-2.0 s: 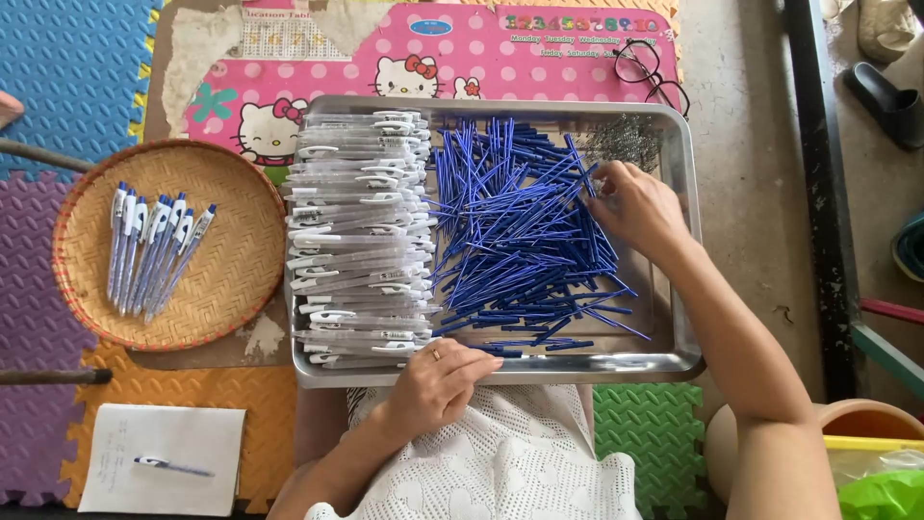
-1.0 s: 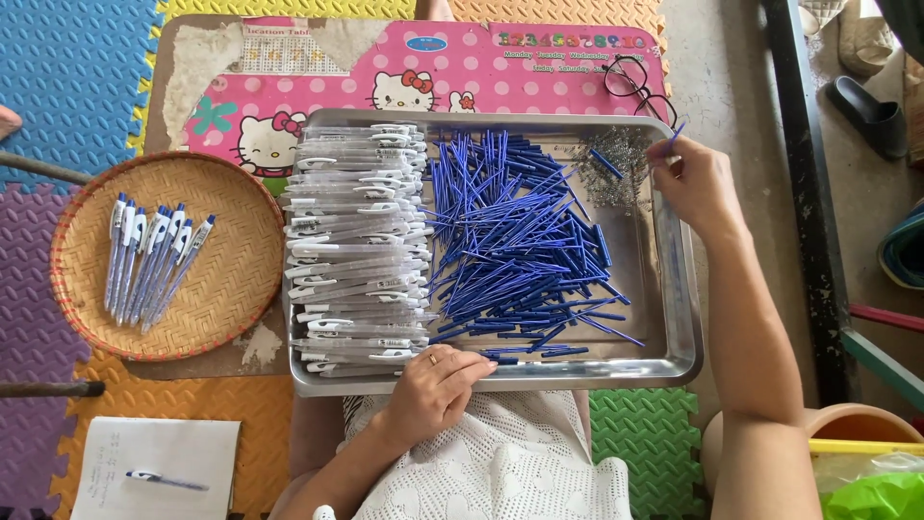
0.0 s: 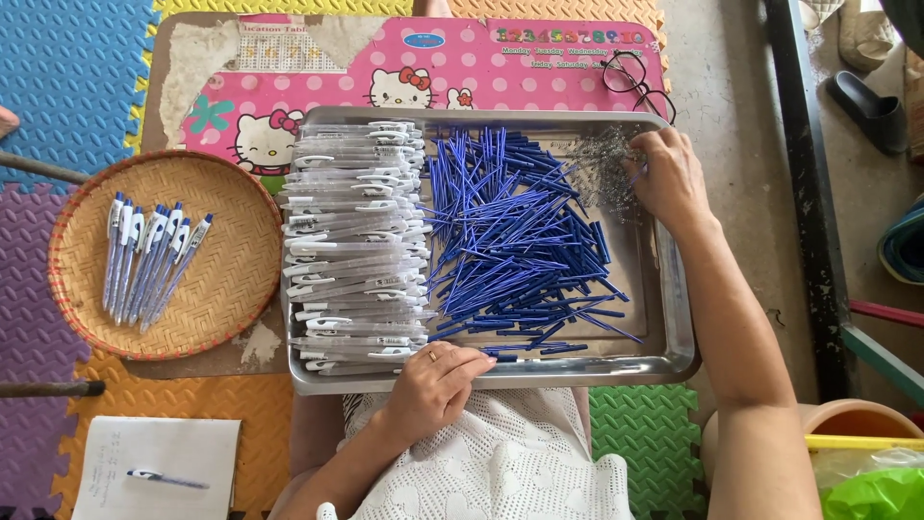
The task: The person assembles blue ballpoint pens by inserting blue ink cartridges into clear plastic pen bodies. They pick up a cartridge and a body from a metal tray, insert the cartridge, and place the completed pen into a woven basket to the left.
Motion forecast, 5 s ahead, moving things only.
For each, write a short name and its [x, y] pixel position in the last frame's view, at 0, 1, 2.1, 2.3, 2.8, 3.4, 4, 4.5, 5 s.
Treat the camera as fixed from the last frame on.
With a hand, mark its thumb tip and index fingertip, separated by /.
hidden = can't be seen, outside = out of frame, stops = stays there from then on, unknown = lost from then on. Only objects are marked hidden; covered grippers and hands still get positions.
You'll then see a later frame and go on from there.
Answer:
thin blue ink cartridge: hidden [679, 180] [615, 354] [639, 315] [655, 308] [610, 340] [603, 338] [563, 340] [574, 310]
small metal spring: hidden [641, 159] [568, 323] [548, 323] [529, 326] [528, 340] [527, 337] [521, 345] hidden
left hand: [471, 367]/[493, 360] [465, 368]/[493, 360] [561, 332]/[564, 326] [545, 327]/[547, 320] [522, 333]/[521, 323] [520, 350]/[518, 343] [518, 346]/[517, 341] [530, 352]/[525, 335] [367, 273]/[381, 256]
right hand: [626, 166]/[633, 143] [653, 165]/[645, 161] [574, 331]/[569, 324] [617, 293]/[618, 286] [633, 299]/[647, 279] [657, 343]/[633, 322] [647, 342]/[625, 330] [593, 339]/[559, 335] [598, 309]/[579, 301]

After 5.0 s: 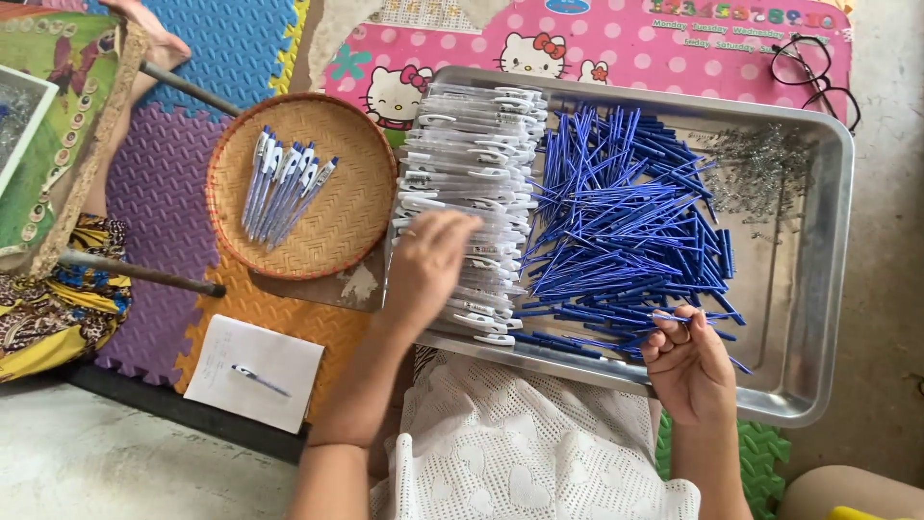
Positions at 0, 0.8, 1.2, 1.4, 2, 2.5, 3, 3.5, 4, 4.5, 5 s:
thin blue ink cartridge: [673, 319] [675, 351] [650, 346] [656, 342] [677, 364] hidden hidden hidden hidden hidden hidden
clear pen body with white clip: hidden [462, 249] [501, 271] [510, 278] [578, 353] [560, 346] [568, 350] [570, 343] [571, 341] [612, 329] [615, 346]
dark blue pen plunger: hidden hidden hidden hidden hidden hidden [721, 252] [772, 258] [783, 249] [662, 335] [726, 331]
left hand: [465, 236]/[482, 222] [460, 256]/[453, 231] [496, 276]/[490, 253] [510, 286]/[498, 265] [537, 373]/[553, 328] [561, 367]/[574, 366] [562, 364]/[577, 364] [561, 359]/[576, 359] [562, 359]/[578, 358] [608, 362]/[624, 348] [593, 372]/[630, 358]
right hand: [701, 324]/[681, 311] [691, 363]/[660, 341] [665, 359]/[630, 343] [673, 352]/[635, 332] [674, 370]/[645, 358] [750, 302]/[740, 287] [718, 278]/[721, 233] [761, 270]/[758, 252] [777, 258]/[773, 242] [689, 338]/[660, 327] [777, 338]/[743, 315]

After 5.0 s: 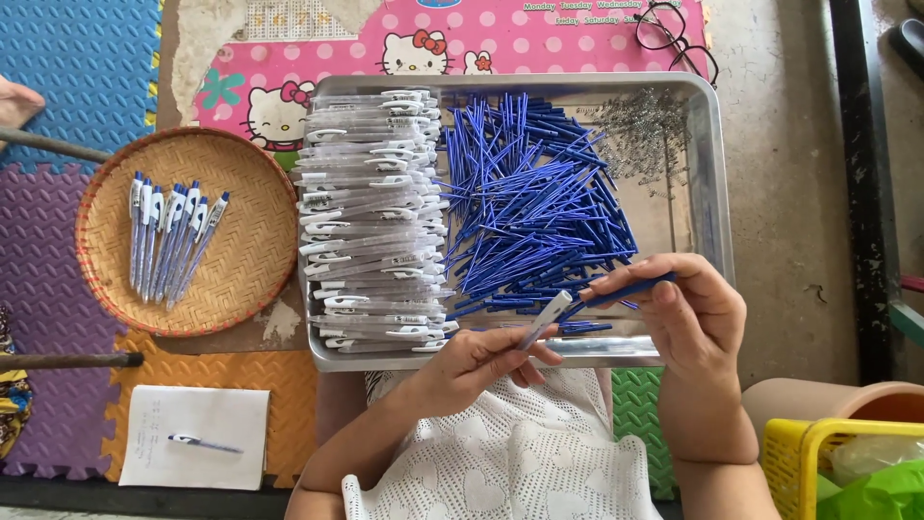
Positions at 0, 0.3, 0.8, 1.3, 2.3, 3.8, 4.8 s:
clear pen body with white clip: [540, 325] [543, 337] [553, 344] [553, 325] [558, 335] [541, 322] [217, 246]
dark blue pen plunger: [630, 289] [615, 296] [608, 300] [589, 280] hidden hidden [242, 207]
left hand: [524, 355]/[556, 333] [520, 364]/[553, 343] [524, 377]/[563, 359] [524, 364]/[564, 351] [528, 378]/[569, 364] [522, 336]/[541, 330] [222, 267]/[211, 250]
right hand: [672, 287]/[642, 271] [646, 293]/[617, 274] [626, 295]/[589, 277] [605, 280]/[592, 266] [604, 302]/[585, 291] [589, 287]/[540, 323] [696, 268]/[712, 229]

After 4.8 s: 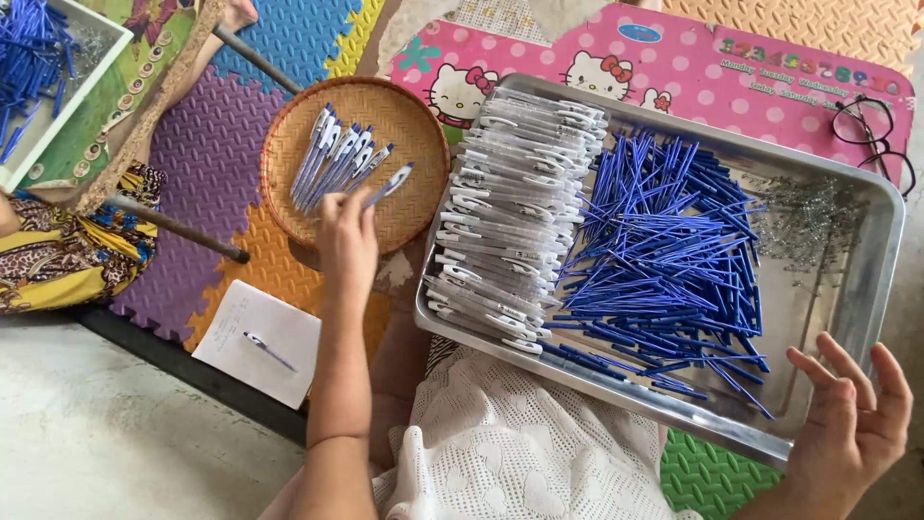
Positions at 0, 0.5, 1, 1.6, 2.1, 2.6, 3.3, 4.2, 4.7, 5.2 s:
clear pen body with white clip: [380, 192] [365, 173] [362, 183] stops
dark blue pen plunger: [409, 166] [392, 144] stops
thin blue ink cartridge: hidden hidden hidden [719, 284] outside [830, 285] [712, 339] [725, 377] [678, 356] [703, 364]
small metal spring: hidden hidden hidden hidden hidden hidden [665, 333] [648, 338] [645, 354] hidden
left hand: [370, 210]/[368, 193] [358, 193]/[353, 172] [626, 392]/[646, 398] [640, 404]/[653, 407] [636, 406]/[652, 405] [641, 409]/[655, 407] [655, 342]/[662, 333] [625, 332]/[630, 326] [657, 370]/[659, 353] [517, 263]/[522, 252]
right hand: [845, 381]/[879, 348] [832, 371]/[846, 343] [715, 264]/[706, 263] [719, 299]/[724, 271] outside [825, 292]/[842, 289] [739, 368]/[703, 350] [765, 400]/[726, 382] [699, 359]/[685, 351] [730, 358]/[723, 348]

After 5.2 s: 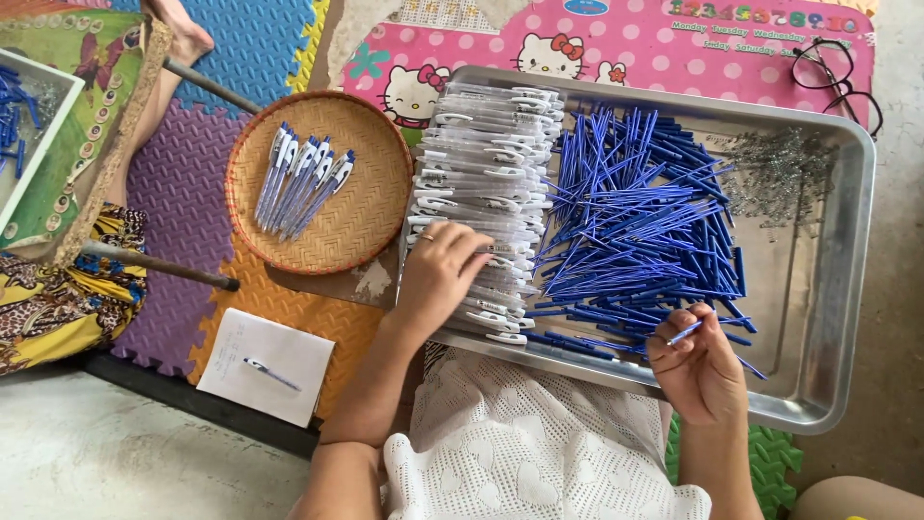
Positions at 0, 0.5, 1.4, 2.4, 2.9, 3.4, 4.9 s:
clear pen body with white clip: hidden [485, 262] [547, 341] [575, 349] [606, 300] [600, 316] [613, 338]
dark blue pen plunger: hidden hidden hidden [739, 274] [642, 328] [657, 337] [683, 327]
left hand: [487, 256]/[490, 244] [502, 269]/[507, 262] [549, 357]/[564, 324] [566, 369]/[577, 343] [617, 332]/[614, 299] [618, 352]/[611, 318] [615, 350]/[638, 326]
right hand: [710, 323]/[701, 314] [705, 327]/[699, 311] [627, 344]/[651, 309] [749, 292]/[756, 263] [651, 345]/[646, 328] [655, 342]/[649, 326] [688, 325]/[676, 320]

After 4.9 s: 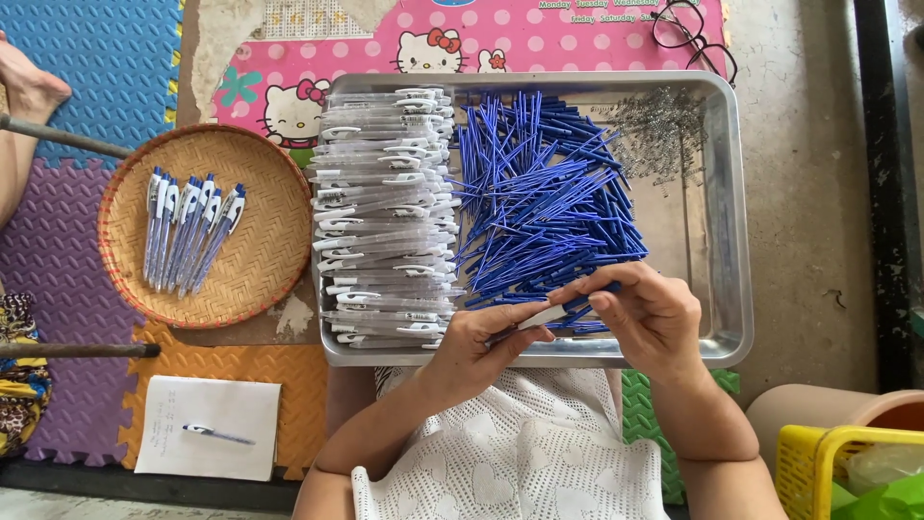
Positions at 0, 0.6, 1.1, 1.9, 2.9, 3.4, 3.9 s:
clear pen body with white clip: [531, 322] [547, 312] [548, 319] [550, 318] [547, 319] [533, 322] [239, 238]
dark blue pen plunger: [589, 298] [582, 274] [574, 285] hidden hidden [577, 298] [253, 196]
left hand: [538, 332]/[554, 304] [548, 347]/[572, 315] [552, 357]/[580, 331] [554, 357]/[583, 333] [533, 322]/[552, 308] [538, 334]/[551, 323] [251, 244]/[242, 235]
right hand: [592, 296]/[582, 292] [593, 285]/[576, 248] [589, 305]/[561, 268] [586, 303]/[560, 277] [586, 297]/[541, 327] [521, 330]/[524, 299] [659, 282]/[667, 230]

